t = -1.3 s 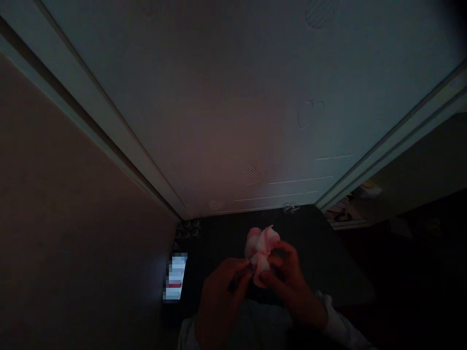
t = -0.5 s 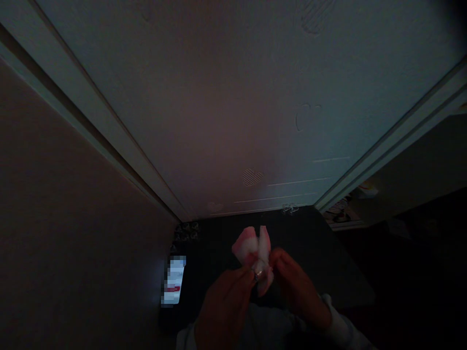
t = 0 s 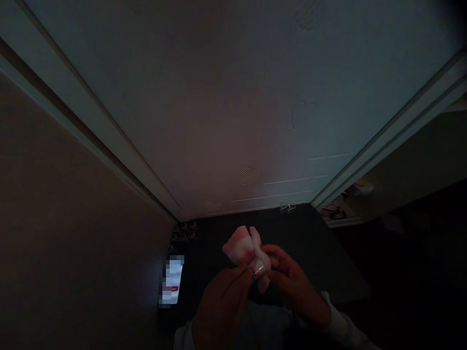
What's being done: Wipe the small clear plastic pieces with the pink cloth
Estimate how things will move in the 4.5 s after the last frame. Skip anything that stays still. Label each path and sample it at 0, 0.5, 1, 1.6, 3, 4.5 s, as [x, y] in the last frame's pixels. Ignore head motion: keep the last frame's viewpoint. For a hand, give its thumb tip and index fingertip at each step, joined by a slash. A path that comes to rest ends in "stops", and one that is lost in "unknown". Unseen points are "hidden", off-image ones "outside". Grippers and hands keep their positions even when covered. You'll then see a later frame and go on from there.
pink and white cloth: [247, 250] [250, 244] [247, 244] [248, 252] [251, 256] [252, 267]
small clear stemmed cup: [256, 269] [255, 268] [252, 266] [250, 269] [245, 265] [245, 263]
left hand: [249, 285]/[256, 274] [246, 282]/[251, 274] [241, 283]/[249, 272] [243, 281]/[246, 273] [232, 277]/[234, 263] [230, 272]/[232, 258]
right hand: [265, 273]/[260, 255] [261, 283]/[261, 260] [263, 267]/[263, 262] [261, 279]/[260, 268] [262, 272]/[261, 263] [261, 267]/[258, 260]

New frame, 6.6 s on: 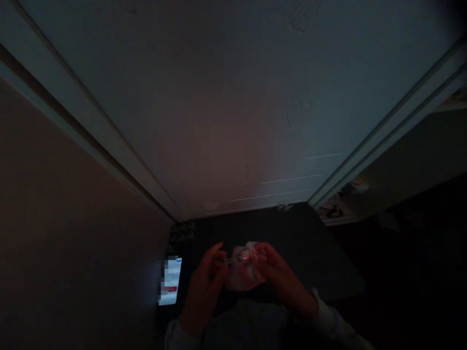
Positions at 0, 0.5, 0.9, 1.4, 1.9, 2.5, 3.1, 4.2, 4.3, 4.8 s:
pink and white cloth: [245, 268] [248, 276] [250, 260] [248, 257] [247, 259] [256, 262] [252, 258] [247, 257] [250, 262] [257, 293]
small clear stemmed cup: [240, 259] [242, 264] [243, 265] [240, 263] [237, 261] [247, 258] [242, 262] [238, 251] [241, 256] [242, 285]
left hand: [225, 264]/[225, 248] [227, 275]/[232, 260] [229, 268]/[230, 276] [220, 258]/[227, 266] [228, 275]/[230, 258] [234, 268]/[237, 254] [230, 270]/[230, 259] [222, 266]/[224, 247] [225, 270]/[228, 250] [226, 299]/[228, 275]
right hand: [253, 257]/[253, 254] [256, 262]/[256, 258] [257, 269]/[255, 263] [251, 268]/[250, 260] [252, 263]/[250, 260] [263, 254]/[260, 257] [257, 262]/[254, 259] [256, 252]/[251, 245] [260, 256]/[253, 245] [262, 283]/[256, 280]

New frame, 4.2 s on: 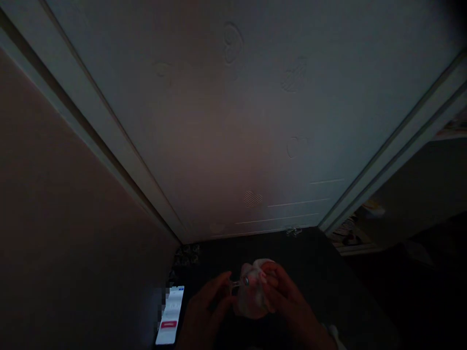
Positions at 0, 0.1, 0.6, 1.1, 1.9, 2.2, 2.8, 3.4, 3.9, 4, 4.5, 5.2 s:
pink and white cloth: [255, 289] [258, 295] [265, 332] outside [275, 330] [290, 310] [296, 283] [269, 282] [251, 287] [253, 289] [269, 309] [265, 283]
small clear stemmed cup: [245, 282] [248, 287] [250, 322] outside [257, 326] [275, 303] [283, 279] [259, 281] [239, 291] [241, 294] [256, 288] [258, 296]
left hand: [229, 298]/[231, 277] [232, 302]/[235, 280] [232, 338]/[235, 309] outside/[231, 349] [234, 321]/[239, 320] [262, 323]/[260, 295] [267, 274]/[273, 292] [247, 300]/[248, 280] [226, 293]/[229, 309] [223, 289]/[228, 317] [243, 307]/[244, 284] [245, 314]/[248, 292]
right hand: [263, 284]/[258, 276] [267, 288]/[260, 275] [271, 321]/[264, 317] outside [281, 340]/[271, 327] [301, 305]/[288, 297] [302, 280]/[290, 277] [276, 276]/[270, 276] [256, 298]/[250, 291] [257, 298]/[251, 291] [278, 282]/[268, 275] [274, 298]/[270, 283]

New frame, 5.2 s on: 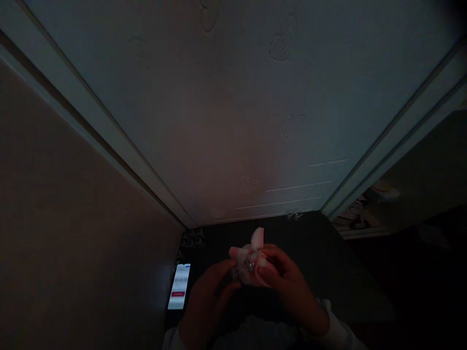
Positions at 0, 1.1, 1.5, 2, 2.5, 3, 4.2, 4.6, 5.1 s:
pink and white cloth: [252, 257] [254, 271] [252, 288] [260, 295] [244, 287] [247, 265] [246, 291] [251, 299] [256, 296]
small clear stemmed cup: [246, 267] [240, 283] [235, 281] [224, 268] [222, 270] [236, 270] [239, 289] [245, 297] [250, 299]
left hand: [234, 283]/[237, 265] [243, 293]/[232, 306] [239, 291]/[231, 305] [231, 279]/[227, 289] [232, 278]/[229, 281] [234, 274]/[225, 289] [242, 297]/[234, 311] [250, 311]/[246, 313] [261, 318]/[244, 315]
right hand: [259, 269]/[257, 257] [260, 285]/[247, 274] [250, 308]/[239, 273] [258, 277]/[255, 264] [244, 276]/[236, 278] [258, 261]/[247, 261] [241, 288]/[239, 295] [247, 300]/[251, 305] [255, 299]/[256, 306]

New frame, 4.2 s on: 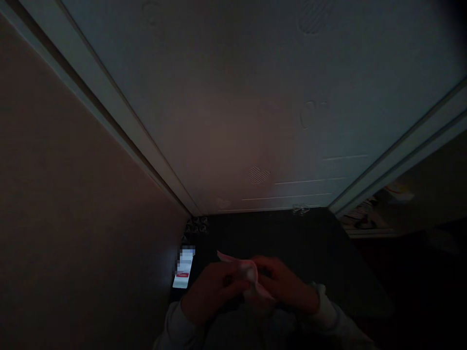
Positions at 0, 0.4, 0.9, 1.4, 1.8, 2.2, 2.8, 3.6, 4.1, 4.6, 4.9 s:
pink and white cloth: [252, 277] [257, 285] [262, 283] [266, 285] [259, 270] [254, 270] [262, 284] [267, 282] [259, 254] [254, 259] [248, 258]
small clear stemmed cup: [244, 275] [251, 283] [257, 285] [259, 279] [250, 267] [248, 271] [252, 272] [258, 262] [245, 258] stops
left hand: [248, 283]/[239, 295] [256, 296]/[251, 297] [268, 304]/[249, 300] [272, 298]/[255, 295] [245, 257]/[247, 264] [235, 252]/[242, 269] [234, 254]/[242, 270] [244, 248]/[250, 252] [231, 242]/[241, 265] unknown
right hand: [247, 275]/[244, 281] [253, 285]/[256, 291] [262, 285]/[262, 292] [262, 279]/[265, 287] [264, 272]/[262, 279] [261, 276]/[256, 281] [258, 274]/[262, 279] [259, 266]/[267, 268] [264, 265]/[257, 267] [258, 269]/[255, 273] [257, 265]/[250, 267]

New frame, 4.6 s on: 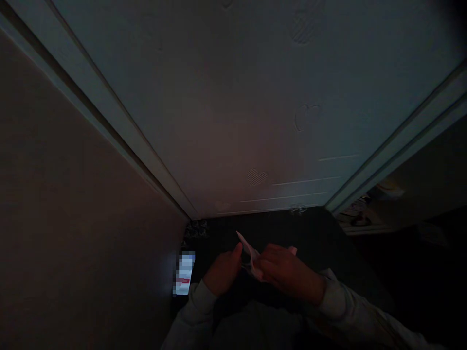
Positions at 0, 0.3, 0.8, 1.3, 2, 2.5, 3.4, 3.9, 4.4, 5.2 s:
pink and white cloth: [255, 261] [250, 260] [257, 288] [257, 271] [255, 272] [256, 266] [254, 254] [256, 268] [248, 253] [250, 259]
small clear stemmed cup: [247, 263] [245, 263] [245, 270] [245, 259] [247, 266] [246, 257] [245, 256] [247, 260] [241, 252] [246, 262]
right hand: [261, 270]/[258, 275] [259, 266]/[252, 269] [248, 274]/[253, 275] [252, 265]/[256, 263] [253, 269]/[251, 273] [260, 255]/[255, 251] [257, 256]/[250, 246] [254, 261]/[250, 263] [247, 261]/[245, 266] [246, 262]/[244, 272]

